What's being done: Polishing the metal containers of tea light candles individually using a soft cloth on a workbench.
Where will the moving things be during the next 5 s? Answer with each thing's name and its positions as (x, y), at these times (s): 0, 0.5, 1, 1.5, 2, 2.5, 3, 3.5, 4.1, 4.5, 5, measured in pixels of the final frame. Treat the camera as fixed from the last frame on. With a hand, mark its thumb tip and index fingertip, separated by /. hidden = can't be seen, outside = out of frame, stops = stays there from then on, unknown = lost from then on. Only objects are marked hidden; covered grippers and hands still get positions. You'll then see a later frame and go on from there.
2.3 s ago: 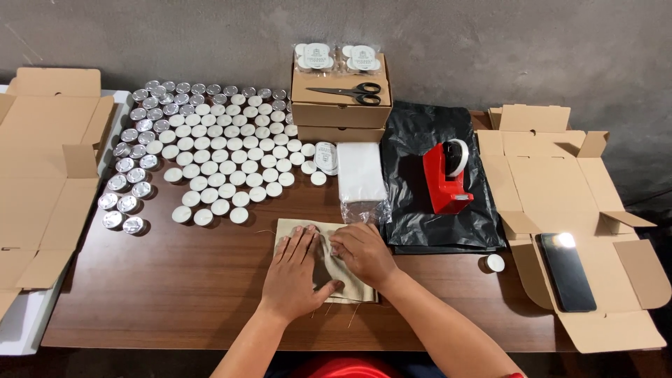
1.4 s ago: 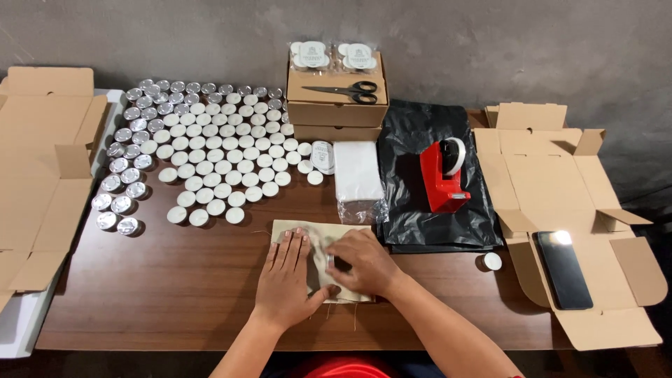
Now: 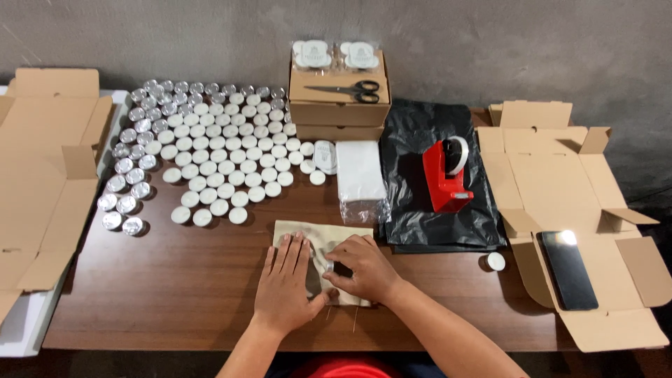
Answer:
tea light candle in metal cup: (331, 267) (331, 270) (332, 263) (332, 249) (332, 254) (329, 267) (332, 258) (338, 263) (342, 258) (328, 270) (326, 270)
left hand: (330, 289)/(306, 241) (329, 290)/(307, 240) (335, 290)/(305, 240) (335, 291)/(305, 241) (335, 291)/(306, 242) (331, 292)/(306, 241) (334, 291)/(305, 242) (333, 293)/(303, 243) (351, 292)/(305, 237) (343, 289)/(306, 237) (348, 294)/(304, 237)
right hand: (325, 276)/(325, 258) (327, 281)/(326, 261) (327, 272)/(325, 256) (325, 258)/(328, 237) (330, 251)/(327, 242) (327, 277)/(320, 253) (335, 263)/(323, 253) (333, 277)/(326, 258) (334, 267)/(331, 250) (326, 279)/(321, 262) (323, 278)/(318, 263)

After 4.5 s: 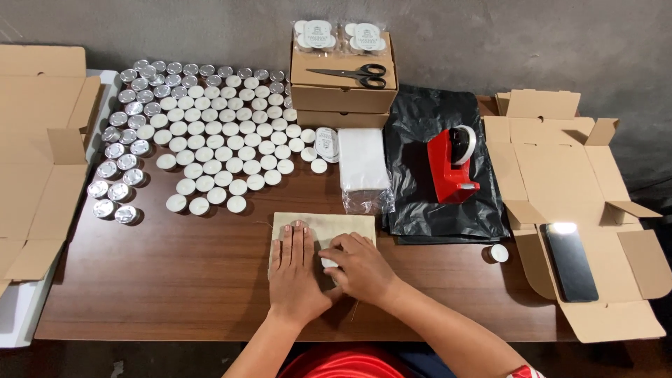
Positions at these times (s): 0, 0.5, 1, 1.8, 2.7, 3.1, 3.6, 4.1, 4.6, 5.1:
tea light candle in metal cup: (330, 261) (327, 261) (326, 251) (353, 268) (327, 249) (364, 271) (370, 273) (362, 280) (354, 274) (345, 258)
left hand: (344, 280)/(307, 228) (349, 285)/(306, 228) (355, 284)/(305, 228) (356, 286)/(303, 227) (353, 286)/(308, 230) (359, 289)/(303, 229) (361, 292)/(303, 228) (357, 288)/(303, 230) stops
right hand: (327, 271)/(322, 253) (324, 269)/(319, 254) (322, 260)/(317, 242) (354, 274)/(345, 259) (329, 258)/(320, 240) (364, 279)/(355, 266) (371, 280)/(362, 265) (366, 286)/(355, 272) (356, 281)/(345, 265) (347, 267)/(337, 249)

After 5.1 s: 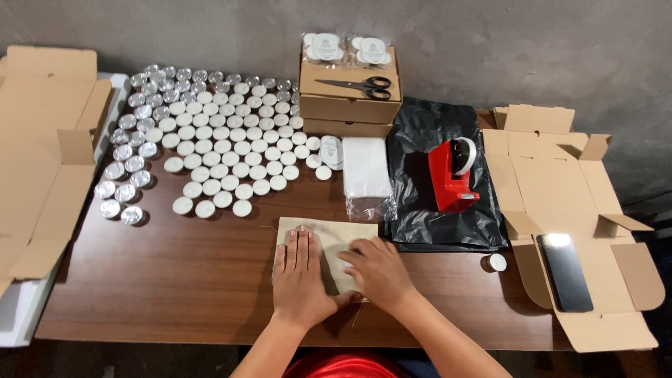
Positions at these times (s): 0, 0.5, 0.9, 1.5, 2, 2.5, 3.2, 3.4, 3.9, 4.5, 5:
tea light candle in metal cup: (348, 264) (336, 254) (346, 259) (340, 252) (364, 266) (371, 278) (346, 257) (345, 261) (334, 255) (340, 258) (331, 252)
right hand: (349, 272)/(340, 254) (337, 261)/(330, 246) (345, 268)/(338, 249) (340, 261)/(332, 243) (360, 270)/(354, 257) (371, 286)/(363, 269) (346, 266)/(338, 249) (345, 269)/(337, 254) (336, 262)/(328, 248) (342, 264)/(333, 250) (333, 258)/(326, 244)

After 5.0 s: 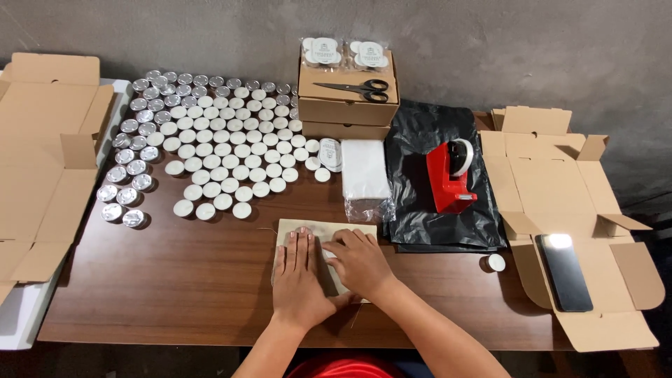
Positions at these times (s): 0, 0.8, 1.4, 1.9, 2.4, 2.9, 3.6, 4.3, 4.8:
tea light candle in metal cup: (330, 254) (371, 283) (371, 281) (366, 278) (348, 264) (332, 250) (348, 262) (366, 276) (359, 269)
right hand: (331, 260)/(324, 246) (373, 290)/(364, 274) (372, 288)/(364, 275) (364, 285)/(359, 270) (349, 271)/(342, 255) (333, 256)/(326, 242) (349, 270)/(340, 256) (365, 285)/(359, 270) (350, 279)/(354, 257)

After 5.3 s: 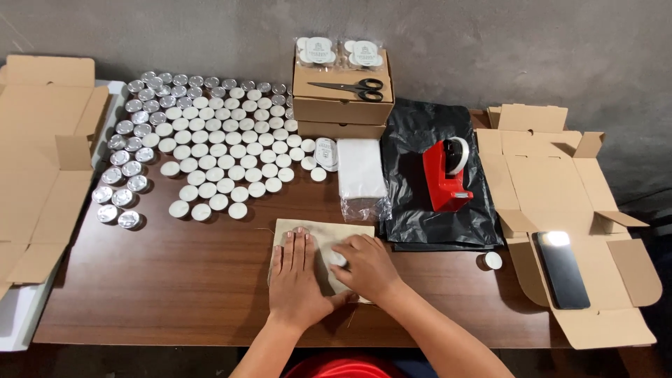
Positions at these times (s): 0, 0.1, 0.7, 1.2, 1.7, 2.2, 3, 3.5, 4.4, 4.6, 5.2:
tea light candle in metal cup: (338, 258) (358, 274) (337, 253) (333, 256) (335, 245) (336, 244) (335, 249) (337, 244) (337, 260) (339, 246) (341, 254)
right hand: (332, 267)/(333, 248) (355, 283)/(354, 267) (334, 262)/(336, 245) (330, 265)/(331, 248) (330, 254)/(332, 236) (334, 251)/(331, 240) (328, 258)/(331, 238) (334, 247)/(334, 235) (333, 270)/(332, 251) (337, 249)/(335, 242) (338, 248)/(336, 242)

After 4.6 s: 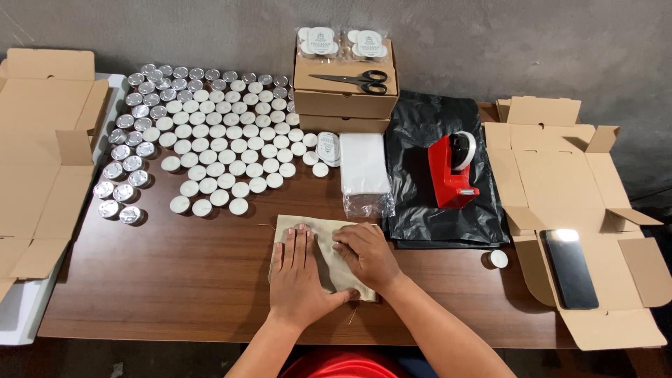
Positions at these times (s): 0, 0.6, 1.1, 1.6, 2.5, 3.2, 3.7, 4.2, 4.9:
tea light candle in metal cup: (338, 244) (339, 251) (332, 266) (334, 261) (340, 254) (340, 248) (342, 254) (341, 251) (334, 248)
right hand: (335, 246)/(334, 239) (337, 245)/(335, 240) (328, 279)/(328, 257) (329, 272)/(327, 253) (337, 250)/(336, 246) (336, 254)/(334, 240) (338, 251)/(338, 246) (338, 259)/(334, 245) (334, 255)/(331, 242)

